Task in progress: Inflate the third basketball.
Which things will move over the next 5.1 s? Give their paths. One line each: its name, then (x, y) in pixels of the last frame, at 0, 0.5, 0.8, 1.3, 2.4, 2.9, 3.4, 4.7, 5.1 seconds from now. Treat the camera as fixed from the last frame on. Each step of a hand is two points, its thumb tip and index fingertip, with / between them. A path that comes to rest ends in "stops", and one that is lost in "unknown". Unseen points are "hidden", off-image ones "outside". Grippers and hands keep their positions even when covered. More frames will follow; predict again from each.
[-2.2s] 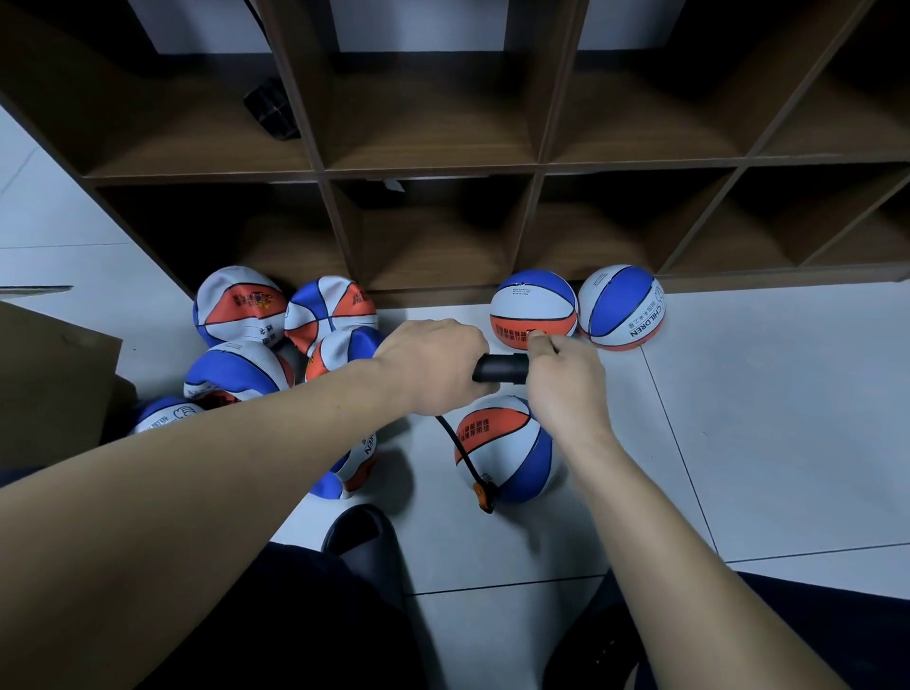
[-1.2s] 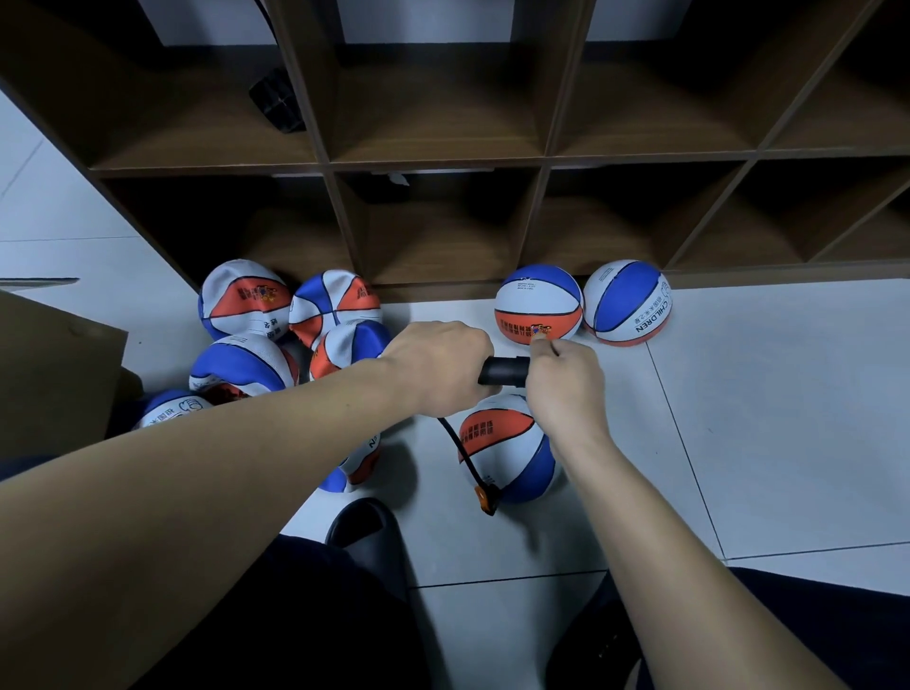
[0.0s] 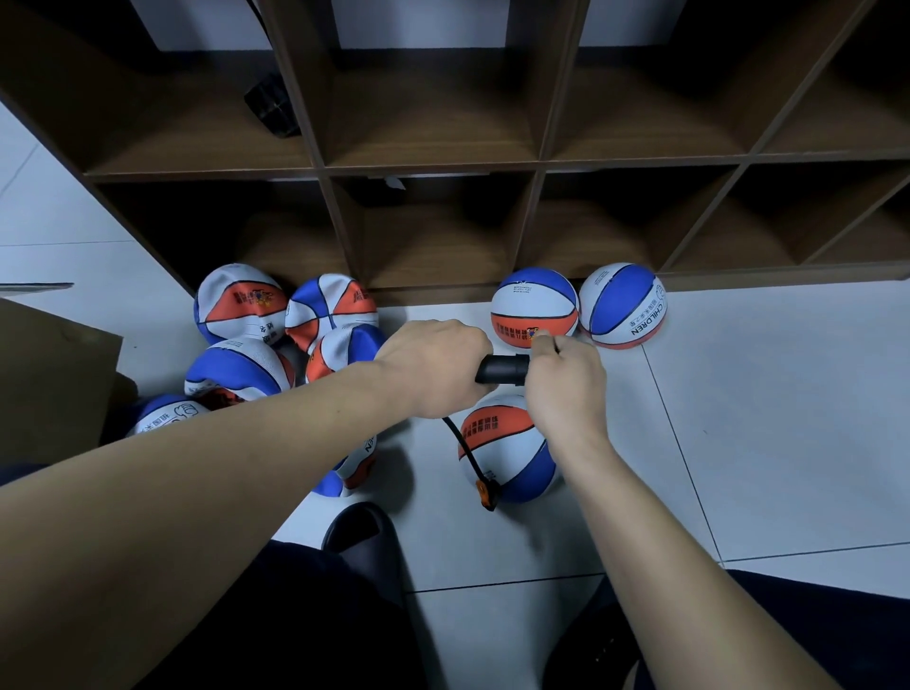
black hand pump with hose: (489, 370) (474, 354) (481, 359) (485, 365) (491, 368) (478, 364) (490, 368) (484, 379) (463, 363)
left hand: (492, 370)/(465, 375) (476, 361)/(449, 363) (485, 359)/(458, 367) (489, 375)/(460, 374) (492, 369)/(463, 371) (481, 368)/(451, 366) (493, 375)/(467, 373) (492, 388)/(461, 386) (468, 376)/(440, 374)
right hand: (548, 334)/(541, 372) (624, 327)/(622, 350) (583, 323)/(580, 360) (550, 329)/(550, 367) (543, 334)/(545, 372) (599, 357)/(594, 375) (553, 339)/(545, 370) (541, 339)/(542, 382) (619, 337)/(624, 371)

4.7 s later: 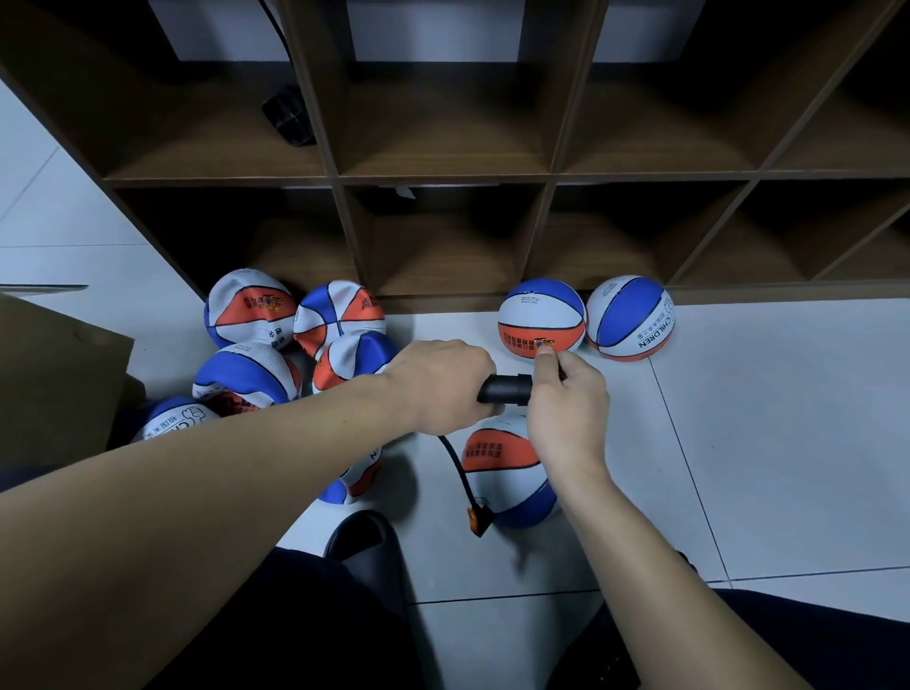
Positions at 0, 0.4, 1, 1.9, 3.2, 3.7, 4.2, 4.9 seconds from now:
black hand pump with hose: (492, 390) (471, 373) (492, 386) (480, 383) (484, 376) (489, 384) (463, 374) (462, 410)
blue, white and orange mini basketball: (515, 472) (515, 472) (515, 472) (515, 472) (515, 472) (515, 472) (515, 472) (488, 436)
left hand: (500, 398)/(470, 396) (476, 386)/(448, 384) (499, 394)/(463, 395) (486, 394)/(455, 396) (487, 382)/(459, 386) (491, 393)/(466, 394) (462, 386)/(446, 382) (478, 436)/(463, 433)
right hand: (551, 351)/(551, 394) (628, 350)/(634, 385) (565, 348)/(556, 389) (593, 354)/(592, 383) (585, 343)/(578, 375) (531, 338)/(523, 377) (535, 479)/(502, 423) (472, 479)/(491, 399)

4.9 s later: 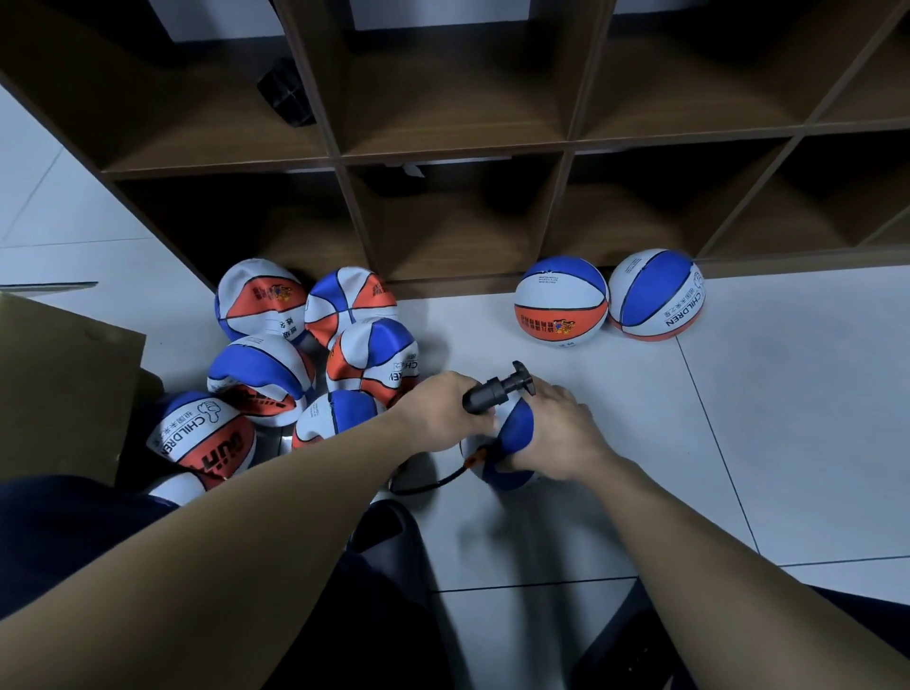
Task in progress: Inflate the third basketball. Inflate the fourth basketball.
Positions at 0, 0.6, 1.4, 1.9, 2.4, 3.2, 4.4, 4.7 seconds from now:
black hand pump with hose: (479, 398) (478, 402) (475, 369) (339, 256) (316, 261) (290, 300) (469, 324) (477, 322)
blue, white and orange mini basketball: (509, 438) (511, 423) (520, 424) (479, 383) (445, 308) (461, 299) stops
dented blue, white and orange mini basketball: (338, 424) (338, 424) (338, 424) (338, 424) (338, 424) (326, 442) (523, 406) (524, 400)
left hand: (497, 425)/(481, 423) (481, 427)/(465, 425) (477, 393)/(459, 395) (366, 299)/(324, 291) (338, 298)/(292, 291) (290, 338)/(268, 326) (487, 361)/(471, 353) (496, 355)/(479, 354)
right hand: (492, 469)/(509, 385) (480, 438)/(518, 365) (491, 450)/(532, 373) (462, 421)/(496, 333) (451, 335)/(463, 274) (302, 437)/(340, 397) (491, 415)/(542, 360) (482, 401)/(541, 350)

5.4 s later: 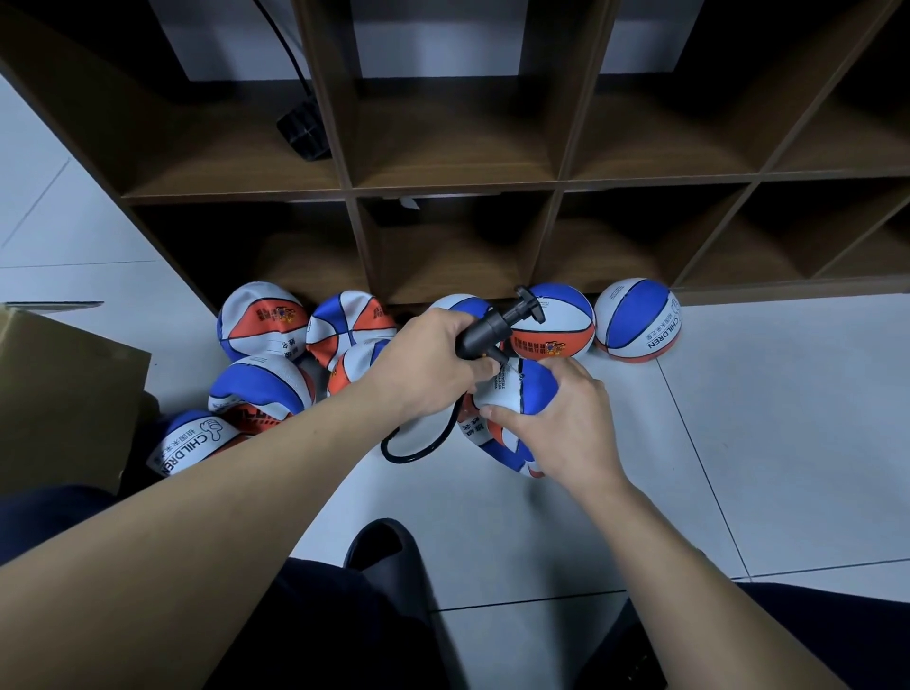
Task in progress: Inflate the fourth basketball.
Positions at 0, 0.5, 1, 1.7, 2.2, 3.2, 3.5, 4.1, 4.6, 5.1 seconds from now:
black hand pump with hose: (476, 339) (479, 354) (465, 358) (482, 379) (469, 360) (468, 369) (459, 364) (474, 384) (498, 400) (488, 395)
dented blue, white and orange mini basketball: (512, 411) (508, 436) (514, 445) (516, 453) (505, 449) (519, 446) (513, 458) (527, 490) stops
left hand: (490, 365)/(478, 363) (488, 377)/(474, 376) (479, 385)/(460, 387) (483, 403)/(473, 402) (479, 386)/(463, 384) (476, 395)/(466, 392) (471, 390)/(452, 385) (479, 400)/(458, 397) (493, 406)/(481, 407) (493, 399)/(466, 403)
right hand: (481, 408)/(533, 368) (478, 424)/(523, 405) (487, 418)/(517, 402) (489, 419)/(512, 410) (481, 412)/(513, 405) (478, 415)/(506, 403) (480, 440)/(510, 433) (545, 459)/(532, 419) (539, 363)/(539, 408) (613, 370)/(615, 398)

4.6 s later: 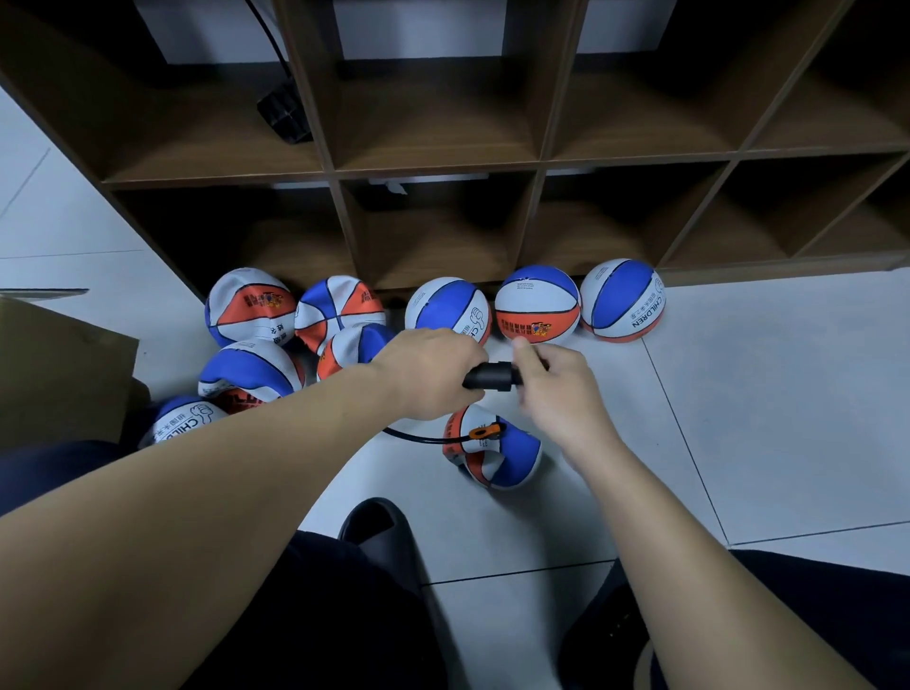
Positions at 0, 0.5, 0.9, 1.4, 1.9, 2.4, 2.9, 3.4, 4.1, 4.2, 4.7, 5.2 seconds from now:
black hand pump with hose: (481, 376) (471, 372) (496, 373) (456, 356) (488, 367) (465, 357) (474, 363) (482, 357) (481, 374) (483, 376) (451, 364) (482, 378)
left hand: (476, 383)/(464, 384) (476, 375)/(450, 380) (490, 370)/(469, 376) (466, 357)/(434, 364) (481, 359)/(461, 369) (463, 352)/(436, 358) (471, 357)/(447, 364) (483, 352)/(453, 360) (477, 370)/(454, 376) (479, 372)/(456, 376) (452, 362)/(427, 370) (475, 373)/(455, 380)
right hand: (519, 339)/(520, 382) (592, 345)/(593, 371) (558, 329)/(541, 370) (581, 336)/(592, 357) (555, 333)/(543, 367) (558, 345)/(565, 361) (559, 341)/(549, 370) (538, 335)/(545, 363) (539, 344)/(530, 375) (536, 345)/(522, 374) (585, 346)/(606, 357) (533, 342)/(525, 378)

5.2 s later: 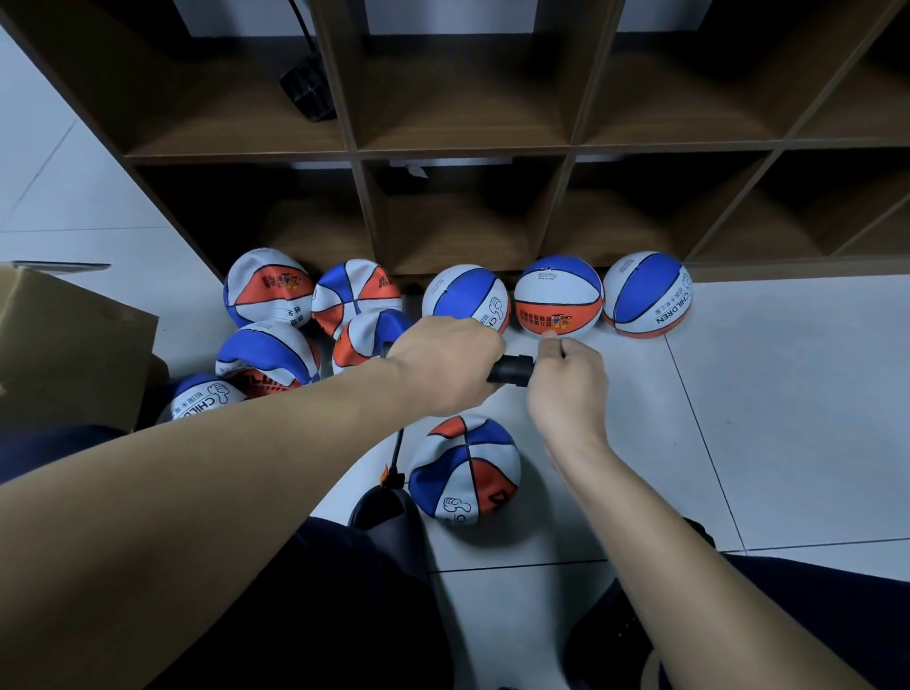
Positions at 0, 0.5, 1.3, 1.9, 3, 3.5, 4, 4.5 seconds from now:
black hand pump with hose: (502, 370) (474, 347) (501, 366) (488, 367) (488, 362) (502, 364) (498, 359) (507, 369)
left hand: (495, 365)/(474, 370) (472, 349)/(448, 356) (505, 371)/(479, 371) (492, 372)/(464, 375) (489, 364)/(457, 370) (505, 366)/(472, 366) (488, 360)/(462, 364) (486, 368)/(473, 370)
right hand: (556, 335)/(547, 372) (621, 325)/(632, 351) (546, 331)/(546, 369) (588, 342)/(585, 374) (604, 342)/(602, 368) (555, 334)/(553, 367) (622, 338)/(616, 355) (563, 338)/(554, 371)

